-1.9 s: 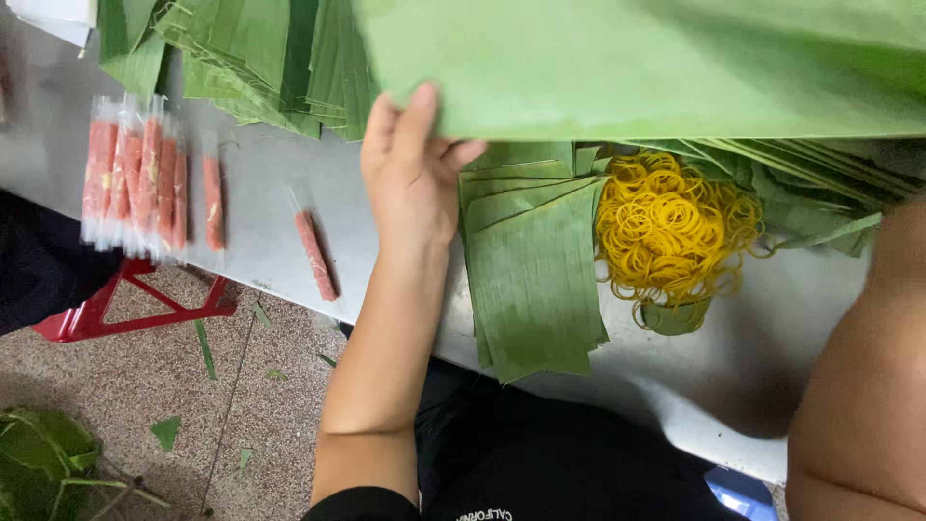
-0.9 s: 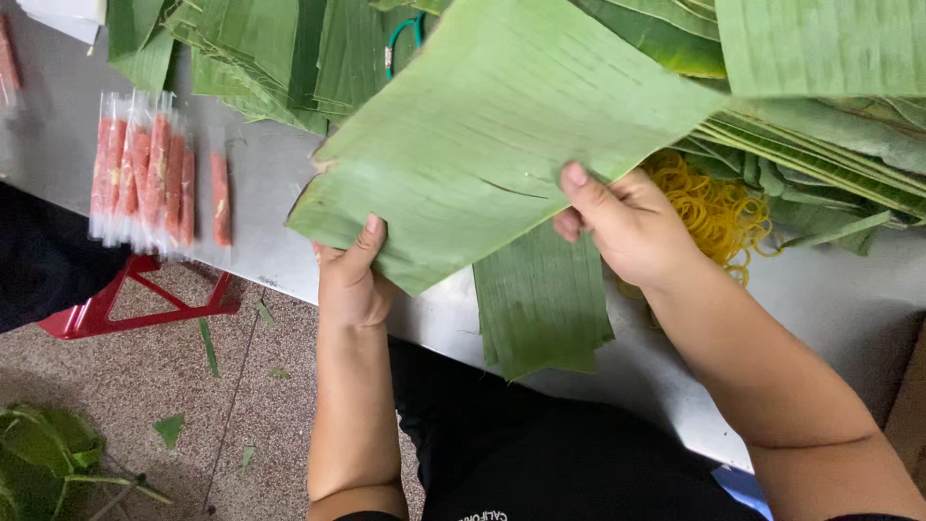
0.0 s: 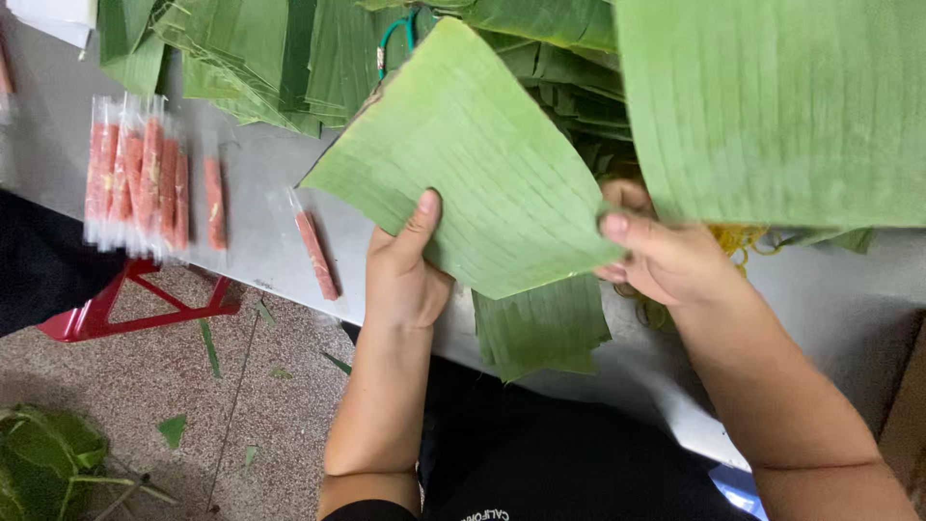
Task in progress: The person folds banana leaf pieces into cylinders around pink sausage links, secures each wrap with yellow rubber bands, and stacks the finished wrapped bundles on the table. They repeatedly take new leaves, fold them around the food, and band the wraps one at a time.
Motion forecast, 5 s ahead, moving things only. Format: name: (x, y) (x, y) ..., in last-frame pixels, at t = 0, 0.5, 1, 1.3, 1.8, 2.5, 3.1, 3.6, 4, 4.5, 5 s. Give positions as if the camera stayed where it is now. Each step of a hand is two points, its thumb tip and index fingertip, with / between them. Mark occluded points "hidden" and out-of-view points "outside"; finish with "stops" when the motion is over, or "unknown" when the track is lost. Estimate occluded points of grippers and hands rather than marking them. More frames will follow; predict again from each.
large pale banana leaf: (767, 116) (807, 77) (761, 108) (730, 113) (533, 198) (707, 147) (614, 238) (738, 367) (620, 283) (582, 356) (582, 370)
square banana leaf wrapper: (477, 181) (382, 183) (524, 186) stops
left hand: (419, 195)/(425, 160) (374, 178)/(388, 170) (374, 185)/(352, 222) (351, 177)/(344, 178) (477, 268)/(457, 223) (356, 187)/(380, 184) (551, 267)/(555, 261) (475, 203)/(505, 188) (574, 349)/(610, 338) (522, 269)/(564, 271) (595, 375)/(579, 366)
right hand: (619, 212)/(608, 213) (918, 221)/(861, 271) (720, 204)/(677, 233) (677, 220)/(635, 248) (567, 303)/(553, 249) (704, 245)/(677, 235) (611, 298)/(591, 268) (781, 461)/(703, 434) (635, 249)/(590, 221) (562, 406)/(517, 347) (578, 347)/(612, 330)

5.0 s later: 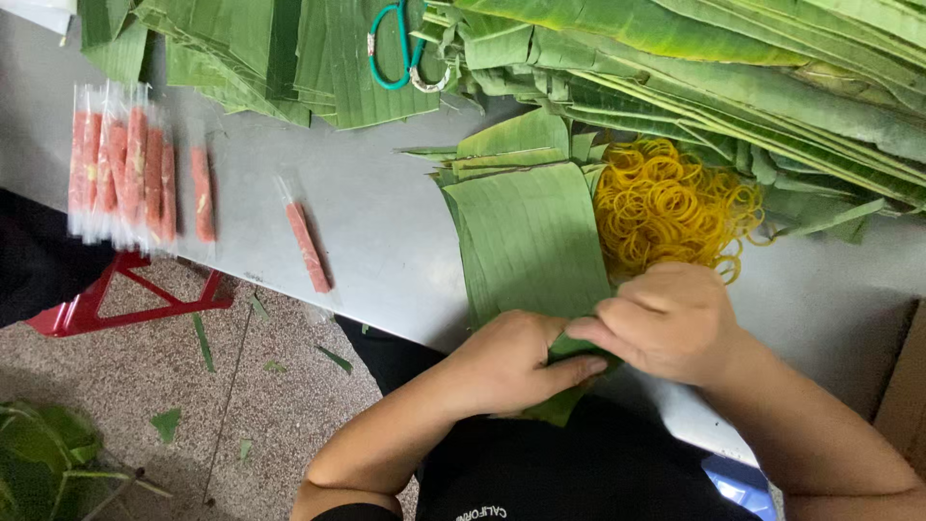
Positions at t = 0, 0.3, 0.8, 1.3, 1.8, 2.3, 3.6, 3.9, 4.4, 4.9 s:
large pale banana leaf: (576, 362) (573, 324) (520, 248) (521, 256) (521, 256) (521, 256) (513, 251) (513, 260) (525, 242) hidden
pink sausage in plastic sleeve: (305, 245) (305, 245) (305, 245) (302, 229) (509, 296) (515, 298) hidden hidden hidden hidden
left hand: (589, 367)/(573, 359) (563, 358)/(554, 313) (476, 325)/(481, 308) (313, 240)/(289, 227) (478, 295)/(496, 280) (485, 299)/(470, 305) (507, 344)/(511, 326) (495, 326)/(507, 309) (507, 257)/(514, 218) (504, 254)/(504, 234)
right hand: (572, 339)/(606, 322) (603, 310)/(591, 292) (523, 320)/(491, 294) (507, 333)/(485, 297) (552, 311)/(552, 308) (546, 309)/(578, 312) (545, 276)/(524, 241) (530, 327)/(522, 281) (527, 300)/(521, 268) (522, 260)/(517, 231)

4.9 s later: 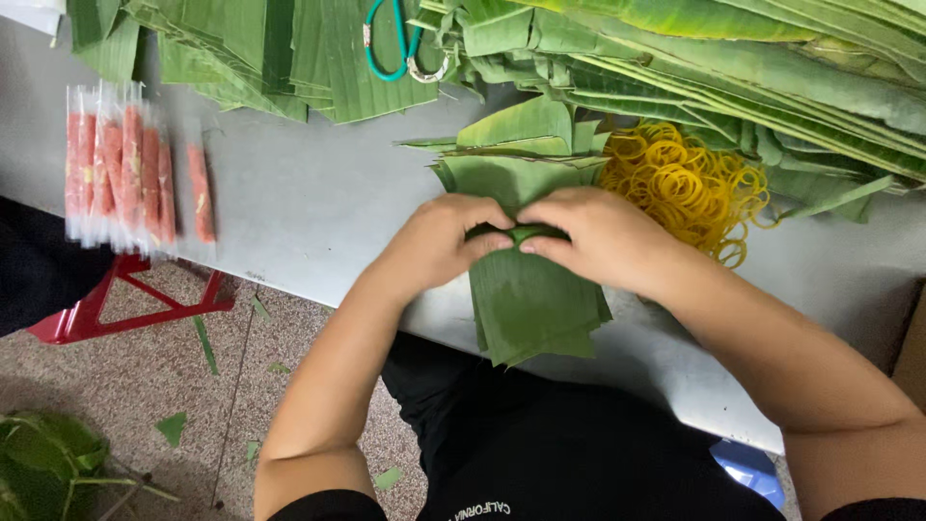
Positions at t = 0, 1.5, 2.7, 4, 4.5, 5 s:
square banana leaf wrapper: (532, 232) (521, 275) (577, 341) (588, 316) (573, 315) (585, 338)
yellow rubber band: hidden hidden hidden hidden (707, 211) (613, 300)
left hand: (507, 246)/(506, 226) (523, 293)/(532, 252) (547, 358)/(588, 284) (592, 360)/(573, 269) (574, 381)/(551, 253) (567, 383)/(563, 277)
right hand: (525, 251)/(520, 222) (560, 328)/(555, 241) (561, 368)/(549, 340) (616, 282)/(595, 261) (680, 208)/(685, 205) (634, 305)/(619, 316)

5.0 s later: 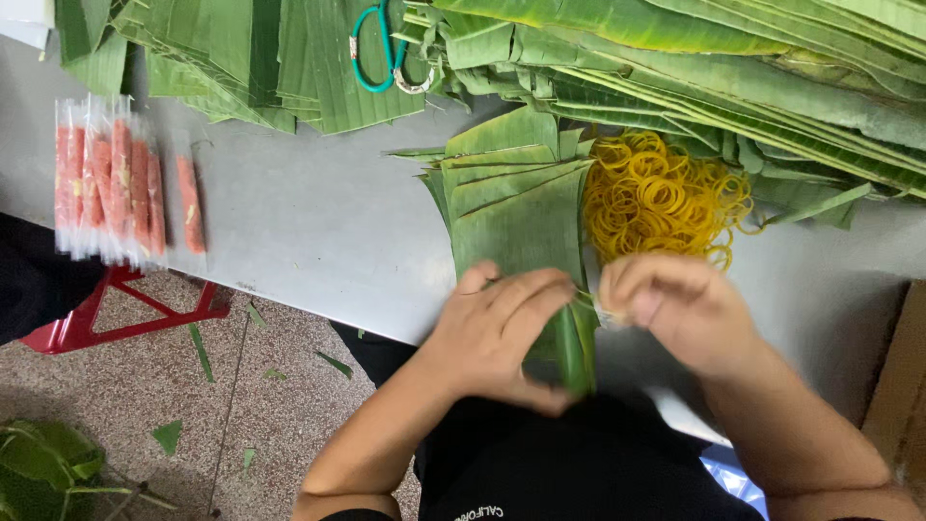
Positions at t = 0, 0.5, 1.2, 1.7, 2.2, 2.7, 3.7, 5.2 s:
square banana leaf wrapper: (574, 344) (531, 284) (553, 300) (547, 370) (376, 183) stops
yellow rubber band: (600, 307) (582, 303) (566, 299) (572, 366) (378, 180) stops
dark green banana leaf: hidden hidden hidden hidden hidden hidden (523, 150) (346, 139)
left hand: (559, 389)/(552, 284) (521, 306)/(546, 234) (576, 347)/(529, 238) (530, 433)/(573, 306) (390, 244)/(347, 174) (504, 290)/(505, 238) (448, 221)/(480, 188) (355, 150)/(392, 142)
right hand: (622, 312)/(608, 322) (559, 355)/(555, 332) (579, 338)/(549, 301) (591, 318)/(557, 317) (864, 30)/(868, 11) (886, 41)/(864, 39) (605, 224)/(584, 174) (682, 286)/(652, 271)

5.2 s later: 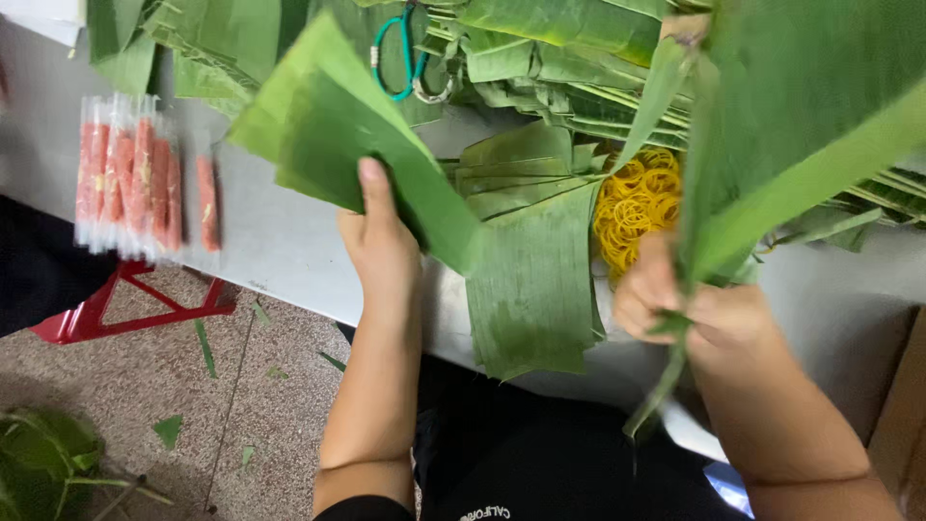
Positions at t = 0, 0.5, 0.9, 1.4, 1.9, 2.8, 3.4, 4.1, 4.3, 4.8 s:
dark green banana leaf: (362, 145) (605, 132) (605, 146) (207, 237) (560, 335) (534, 326) (543, 272) stops
bunch of sleeved pink sausages: (129, 178) (129, 178) (129, 178) (129, 178) (129, 178) (129, 178) (129, 178) (232, 197) (257, 221) (257, 221)
pink sausage in plastic sleeve: (207, 201) (207, 201) (207, 201) (207, 201) (207, 201) (207, 201) (207, 201) (278, 236) (314, 250) (314, 250)
small bunch of banana leaf scraps: (123, 46) (123, 46) (123, 46) (123, 46) (123, 46) (123, 46) (123, 46) (123, 46) (123, 46) (63, 26)
left hand: (370, 156)/(407, 149) (545, 218)/(542, 186) (491, 244)/(505, 205) (235, 257)/(213, 182) (513, 262)/(561, 259) (502, 324)/(503, 305) (222, 249)/(136, 221) (278, 197)/(182, 157) (268, 177)/(206, 150) outside
right hand: (691, 303)/(661, 287) (592, 260)/(577, 231) (676, 188)/(667, 218) outside/(870, 41) (564, 379)/(539, 342) (550, 320)/(535, 294) (532, 333)/(502, 307) (536, 341)/(519, 316) stops

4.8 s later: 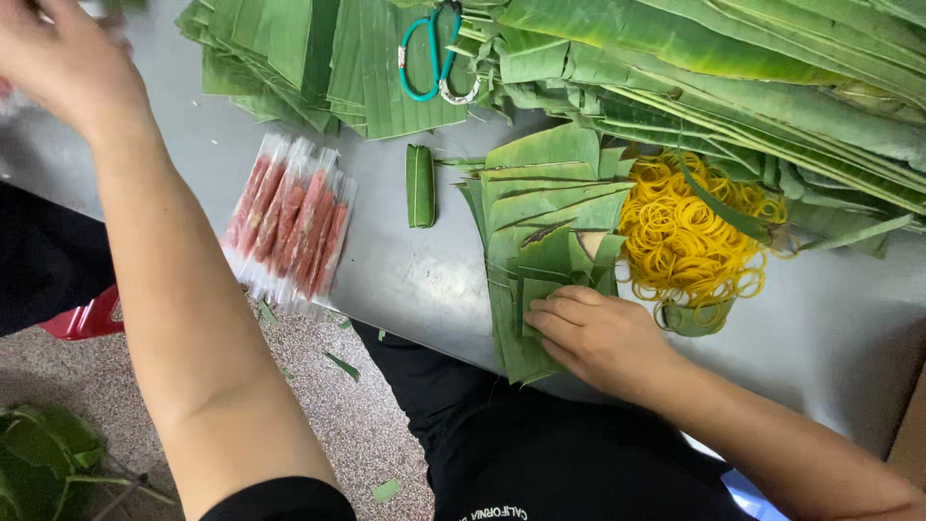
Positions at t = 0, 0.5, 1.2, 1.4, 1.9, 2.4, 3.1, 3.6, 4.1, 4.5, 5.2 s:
dark green banana leaf: (557, 272) (560, 285) (554, 272) (554, 273) (553, 280) (548, 280) (545, 278) (533, 269) (528, 296) (535, 276) (536, 270)
pink sausage in plastic sleeve: (333, 246) (333, 246) (345, 234) (420, 257) (527, 320) (543, 309) hidden hidden hidden hidden hidden
right hand: (544, 341)/(530, 315) (541, 342)/(525, 311) (543, 343)/(528, 316) (536, 353)/(528, 307) (577, 334)/(580, 341) (559, 341)/(565, 315) (555, 311)/(555, 280) (559, 296)/(542, 261) (549, 327)/(540, 298) (551, 304)/(553, 284) (552, 294)/(548, 267)

